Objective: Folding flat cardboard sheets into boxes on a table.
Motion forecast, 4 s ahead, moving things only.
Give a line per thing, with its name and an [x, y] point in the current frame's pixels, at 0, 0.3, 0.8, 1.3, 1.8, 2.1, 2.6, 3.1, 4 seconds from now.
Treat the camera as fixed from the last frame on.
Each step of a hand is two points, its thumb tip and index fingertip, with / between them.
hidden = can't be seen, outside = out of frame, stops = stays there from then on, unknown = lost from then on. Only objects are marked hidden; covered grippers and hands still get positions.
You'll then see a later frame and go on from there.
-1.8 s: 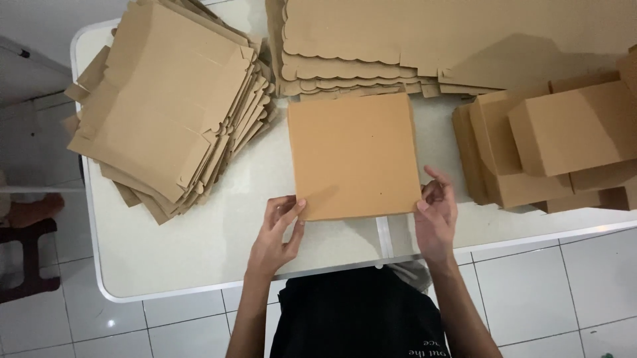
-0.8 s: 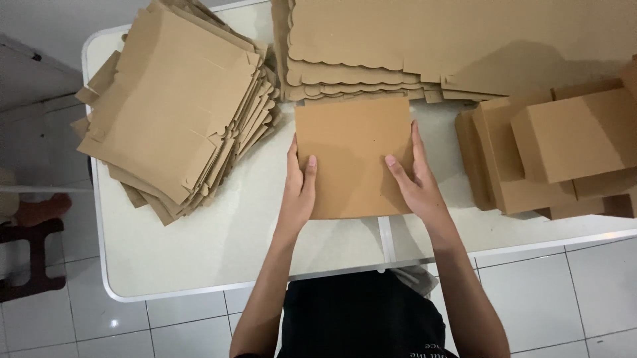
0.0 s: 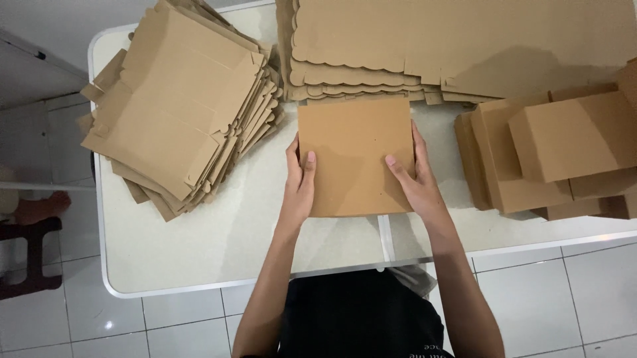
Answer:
brown cardboard box with scalloped lid: [356, 158] [358, 158] [362, 161] [357, 168] [373, 185] [365, 142] [365, 137] [369, 153] [364, 162]
left hand: [314, 153]/[303, 133] [316, 150]/[307, 131] [309, 138]/[314, 121] [286, 198]/[288, 169] [255, 216]/[271, 186] [328, 150]/[306, 108] [331, 143]/[307, 123] [316, 142]/[321, 144] [410, 157]/[424, 137]
right hand: [386, 154]/[412, 119] [394, 156]/[407, 132] [420, 154]/[413, 130] [450, 199]/[420, 173] [485, 198]/[477, 181] [446, 149]/[456, 108] [406, 151]/[422, 129] [410, 148]/[411, 145] [415, 164]/[420, 158]

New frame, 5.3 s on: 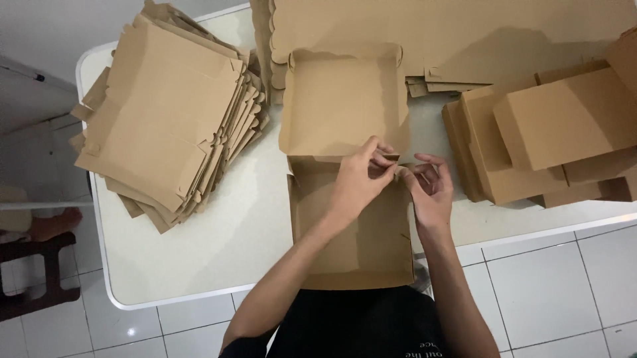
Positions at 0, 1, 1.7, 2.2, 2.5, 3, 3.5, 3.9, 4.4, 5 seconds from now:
left hand: [396, 169]/[391, 154] [397, 172]/[395, 161] [400, 180]/[400, 172] [401, 182]/[403, 169] [403, 179]/[404, 169] [393, 178]/[399, 163] [388, 180]/[401, 162] [390, 181]/[398, 166] [392, 191]/[394, 184] [298, 168]/[276, 151]
right hand: [404, 171]/[417, 157] [405, 171]/[422, 162] [408, 171]/[420, 165] [413, 177]/[405, 168] [424, 179]/[410, 163] [425, 178]/[408, 167] [419, 180]/[407, 166] [428, 186]/[407, 179] [420, 182]/[410, 178] [387, 180]/[397, 171]

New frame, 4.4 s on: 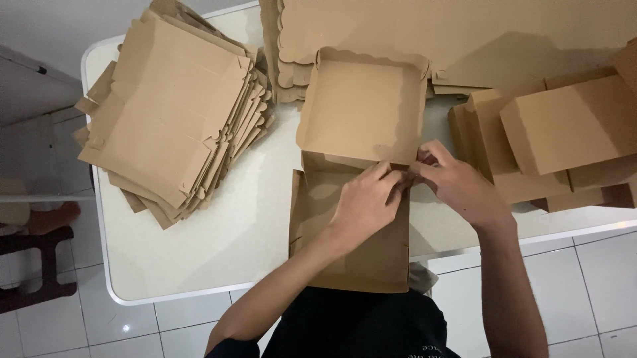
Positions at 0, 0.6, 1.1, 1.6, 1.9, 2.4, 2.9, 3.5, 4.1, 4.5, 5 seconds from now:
brown cardboard box with scalloped lid: [356, 169] [355, 167] [356, 165] [362, 167] [358, 161] [296, 125] [316, 135] [328, 147] [324, 178] [324, 196] [324, 194]
left hand: [397, 189]/[399, 183] [305, 164]/[283, 147] [309, 164]/[307, 151] [319, 159]/[308, 165] [302, 164]/[297, 163] [266, 175]/[263, 155] [312, 179]/[299, 164] [329, 224]/[329, 207] [332, 244]/[350, 230] [368, 241]/[371, 240] [365, 241]/[369, 239]
right hand: [425, 181]/[415, 177] [393, 179]/[403, 170] [401, 164]/[420, 164] [396, 152]/[398, 179] [397, 166]/[397, 174] [379, 161]/[386, 131] [337, 195]/[326, 188] [359, 207]/[343, 207] [373, 225]/[386, 220] [375, 222]/[387, 218] [376, 233]/[387, 224]

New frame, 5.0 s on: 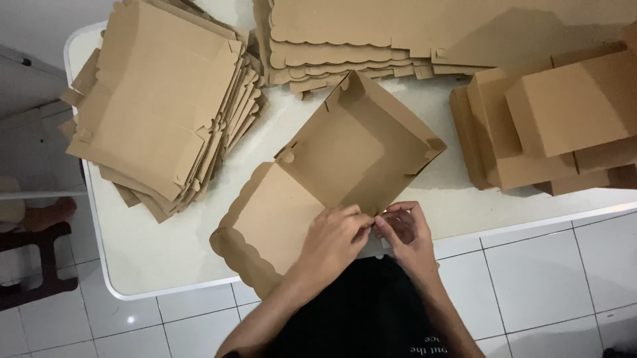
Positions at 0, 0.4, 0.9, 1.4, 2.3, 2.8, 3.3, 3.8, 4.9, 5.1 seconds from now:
brown cardboard box with scalloped lid: [323, 183] [328, 186] [327, 182] [314, 190] [324, 155] [324, 154] [322, 151] [323, 153] [317, 156] [317, 157]
left hand: [366, 229]/[370, 227] [377, 219]/[383, 210] [365, 242]/[355, 199] [283, 150]/[278, 150] [380, 176]/[359, 164] [375, 168]/[367, 170] [376, 163]/[370, 162] [373, 157]/[379, 158] [356, 173]/[364, 144] [353, 175]/[365, 146]
right hand: [377, 221]/[388, 212] [376, 228]/[398, 205] [386, 216]/[406, 193] [393, 206]/[409, 172] [385, 154]/[385, 154] [386, 163]/[383, 163] [378, 162]/[376, 168] [379, 163]/[375, 168] [386, 180]/[374, 176] [385, 184]/[372, 181]

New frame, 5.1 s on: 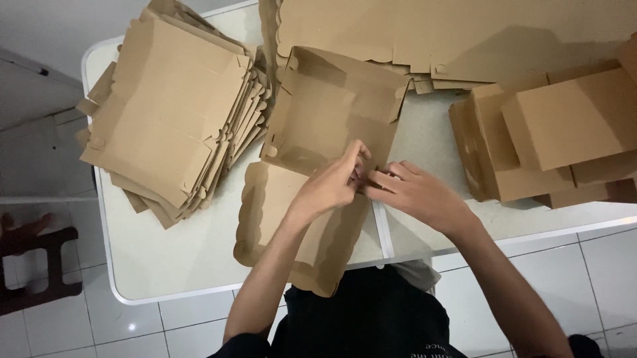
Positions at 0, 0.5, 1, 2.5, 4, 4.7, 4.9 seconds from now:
brown cardboard box with scalloped lid: [320, 168] [324, 174] [328, 174] [331, 173] [339, 174] [348, 189] [351, 185]
left hand: [356, 187]/[367, 159] [355, 185]/[366, 165] [336, 175]/[341, 170] [281, 151]/[279, 151] [287, 150]/[275, 127] [290, 211]/[283, 184] [297, 208]/[285, 178]
right hand: [387, 195]/[374, 193] [384, 185]/[387, 188] [385, 185]/[386, 186] [395, 181]/[374, 180] [394, 200]/[368, 203] [404, 210]/[401, 191] [414, 197]/[412, 179]

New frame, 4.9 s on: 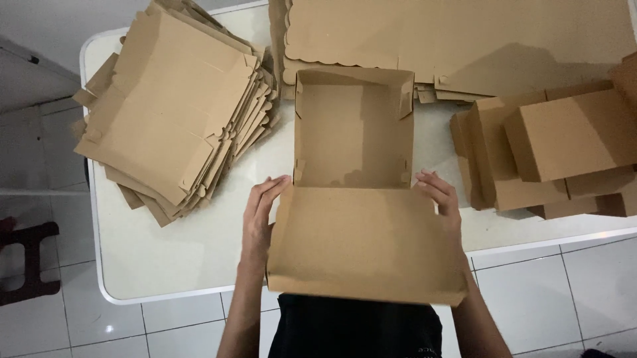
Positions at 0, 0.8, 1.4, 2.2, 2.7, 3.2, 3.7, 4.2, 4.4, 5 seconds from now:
brown cardboard box with scalloped lid: [356, 189] [360, 131] [373, 157] [371, 181] [369, 177] [371, 170] [373, 177] [376, 181] [381, 175] [386, 172]
left hand: [301, 209]/[292, 178] [295, 136]/[281, 114] [311, 111]/[314, 113] [333, 117]/[323, 134] [283, 123]/[279, 113] [314, 170]/[279, 129] [302, 230]/[292, 134] [312, 208]/[300, 155] [314, 219]/[303, 151] [331, 223]/[312, 164]
right hand: [419, 203]/[416, 185] [420, 151]/[433, 131] [396, 96]/[404, 96] [393, 108]/[397, 108] [399, 122]/[410, 122] [418, 167]/[451, 110] [401, 207]/[436, 144] [397, 194]/[412, 161] [403, 200]/[413, 172] [435, 202]/[456, 168]

